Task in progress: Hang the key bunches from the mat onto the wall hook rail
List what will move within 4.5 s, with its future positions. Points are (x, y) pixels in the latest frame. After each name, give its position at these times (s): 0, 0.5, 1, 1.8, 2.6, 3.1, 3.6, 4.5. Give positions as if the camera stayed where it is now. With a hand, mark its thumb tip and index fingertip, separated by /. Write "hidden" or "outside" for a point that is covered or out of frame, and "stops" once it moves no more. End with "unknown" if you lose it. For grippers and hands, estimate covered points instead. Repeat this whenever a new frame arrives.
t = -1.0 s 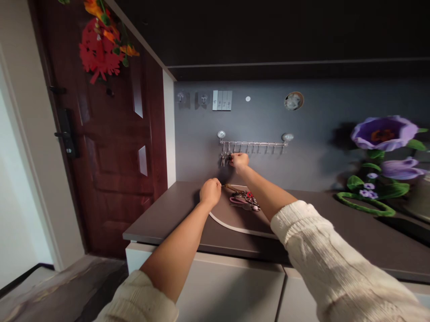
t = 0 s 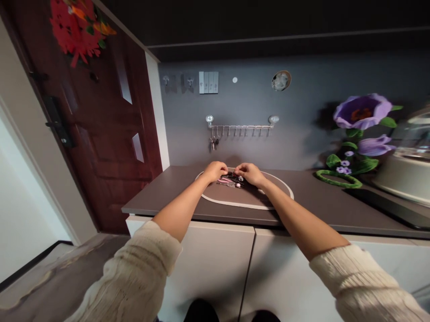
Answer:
key bunch with pink loop strap: (226, 182) (227, 182) (224, 177) (226, 166) (227, 163) (228, 170) (232, 177) (227, 171)
left hand: (226, 173)/(228, 173) (228, 180)/(230, 182) (226, 172)/(224, 174) (223, 161)/(223, 162) (220, 160)/(220, 159) (222, 170)/(223, 169) (236, 165)/(234, 165) (229, 159)/(227, 160)
right hand: (236, 172)/(235, 172) (238, 173)/(235, 174) (237, 173)/(235, 174) (234, 168)/(231, 169) (237, 162)/(235, 164) (238, 159)/(237, 162) (236, 160)/(236, 160) (233, 159)/(234, 162)

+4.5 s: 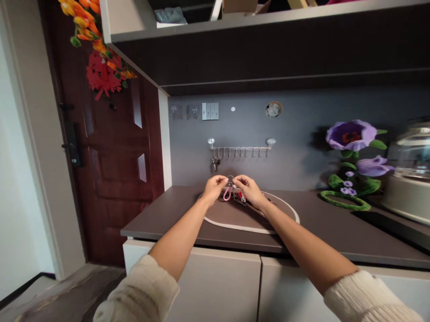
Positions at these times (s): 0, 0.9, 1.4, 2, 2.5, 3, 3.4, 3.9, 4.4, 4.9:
key bunch with pink loop strap: (228, 191) (223, 163) (220, 164) stops
key bunch with brown fob: hidden (227, 195) (227, 195) (227, 195) (227, 195) (227, 195) (227, 195) (227, 195) (227, 193) (226, 186)
left hand: (229, 179)/(228, 180) (214, 178)/(216, 182) (214, 178)/(216, 182) (214, 180)/(215, 183) (214, 182)/(216, 184) (220, 188)/(223, 189) (228, 191)/(230, 192) (228, 193)/(229, 194) (226, 189)/(227, 191) (226, 180)/(226, 179)
right hand: (233, 180)/(234, 182) (228, 153)/(227, 156) (228, 155)/(225, 158) (229, 160)/(226, 161) (234, 164)/(231, 165) (239, 183)/(237, 185) (240, 189)/(238, 191) (240, 190)/(237, 193) (239, 190)/(237, 194) (237, 188)/(235, 188)

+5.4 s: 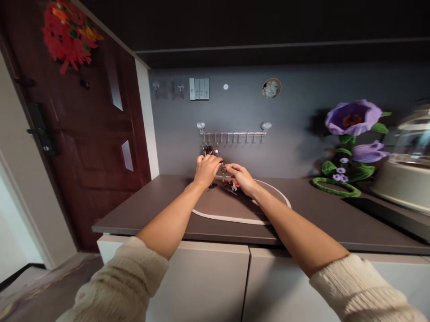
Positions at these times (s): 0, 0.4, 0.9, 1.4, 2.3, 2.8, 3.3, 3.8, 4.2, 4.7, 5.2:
key bunch with brown fob: (222, 173) (224, 172) (227, 176) (227, 179) (224, 179) (224, 160) (221, 152) (221, 155) (219, 155) stops
left hand: (221, 164)/(223, 161) (221, 163)/(224, 161) (226, 170)/(229, 162) (229, 169)/(229, 172) (225, 165)/(227, 166) (209, 161)/(211, 163) (205, 168)/(208, 169) (205, 169)/(208, 169) (207, 171)/(209, 172) (211, 176)/(213, 175) (213, 181)/(212, 183)
right hand: (227, 167)/(223, 167) (230, 165)/(229, 166) (232, 163)/(231, 164) (230, 166)/(229, 163) (230, 163)/(231, 165) (229, 146)/(232, 149) (225, 140)/(226, 141) (225, 144)/(225, 145) (226, 147)/(225, 147) (226, 164)/(226, 162) (225, 180)/(222, 180)

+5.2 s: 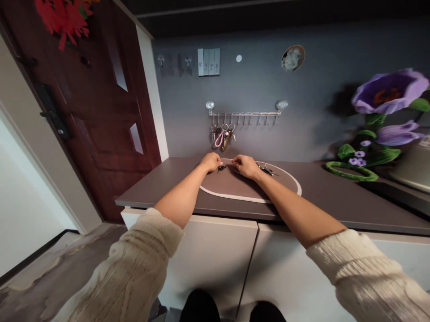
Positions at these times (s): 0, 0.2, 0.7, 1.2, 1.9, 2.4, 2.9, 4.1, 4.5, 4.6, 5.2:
small black key bunch: (221, 167) (221, 167) (223, 167) (229, 161) (232, 155) (238, 150) (241, 129) (240, 133) stops
left hand: (223, 164)/(221, 166) (223, 166)/(221, 168) (225, 162)/(225, 164) (228, 156)/(228, 157) (231, 151)/(231, 152) (231, 150)/(232, 153) (229, 156)/(230, 159) (229, 158)/(229, 160) (229, 158)/(230, 161) (229, 158)/(231, 160) (232, 165)/(236, 165)
right hand: (235, 163)/(232, 163) (233, 164)/(231, 164) (233, 166)/(230, 165) (231, 160)/(230, 160) (234, 152)/(233, 154) (239, 146)/(240, 148) (245, 125)/(243, 127) (241, 128)/(240, 130) (249, 130)/(246, 131) (250, 133)/(247, 134) (247, 161)/(244, 162)

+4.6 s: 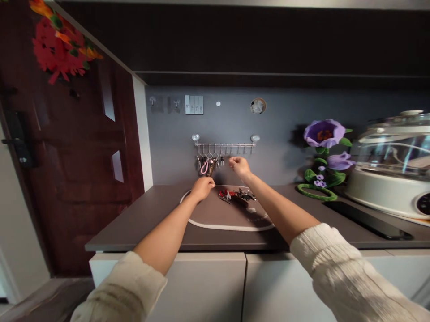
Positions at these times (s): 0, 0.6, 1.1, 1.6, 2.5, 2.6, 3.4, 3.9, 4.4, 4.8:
key bunch with red tag: (225, 194) (225, 194) (225, 194) (223, 196) (222, 193) (222, 193) (222, 191) (223, 188) (225, 176) (228, 163)
left hand: (214, 185)/(215, 186) (217, 191)/(221, 190) (221, 194)/(223, 195) (219, 194)/(220, 194) (219, 187)/(219, 187) (219, 186)/(219, 186) (223, 181)/(221, 181) (223, 178)/(222, 179) (216, 179)/(218, 181) (218, 182)/(219, 185)
right hand: (231, 161)/(229, 162) (230, 187)/(228, 188) (229, 190)/(226, 191) (229, 190)/(226, 190) (228, 188)/(226, 188) (227, 188)/(226, 188) (223, 183)/(223, 184) (225, 180)/(226, 182) (226, 168)/(228, 170) (231, 155)/(231, 156)

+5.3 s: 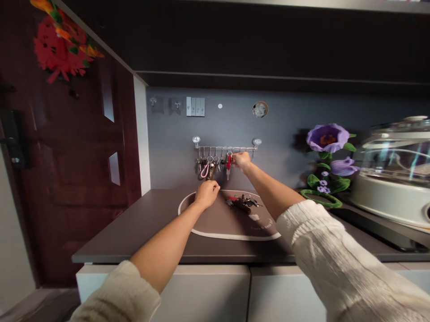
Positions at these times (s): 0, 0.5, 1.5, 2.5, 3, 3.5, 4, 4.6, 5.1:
small silver key bunch: (230, 201) (230, 201) (230, 201) (230, 201) (228, 200) (228, 198) (227, 193) (230, 190) (238, 183)
left hand: (219, 187)/(219, 189) (218, 187)/(219, 189) (220, 189)/(221, 192) (227, 201)/(228, 202) (225, 196)/(226, 199) (224, 189)/(225, 192) (223, 185)/(223, 186) (225, 186)/(226, 188) (227, 193)/(229, 198)
right hand: (232, 156)/(230, 156) (229, 158)/(230, 158) (231, 166)/(231, 168) (234, 195)/(231, 194) (230, 197)/(228, 196) (227, 195)/(225, 192) (228, 189)/(226, 188) (232, 185)/(231, 186) (240, 177)/(238, 179)

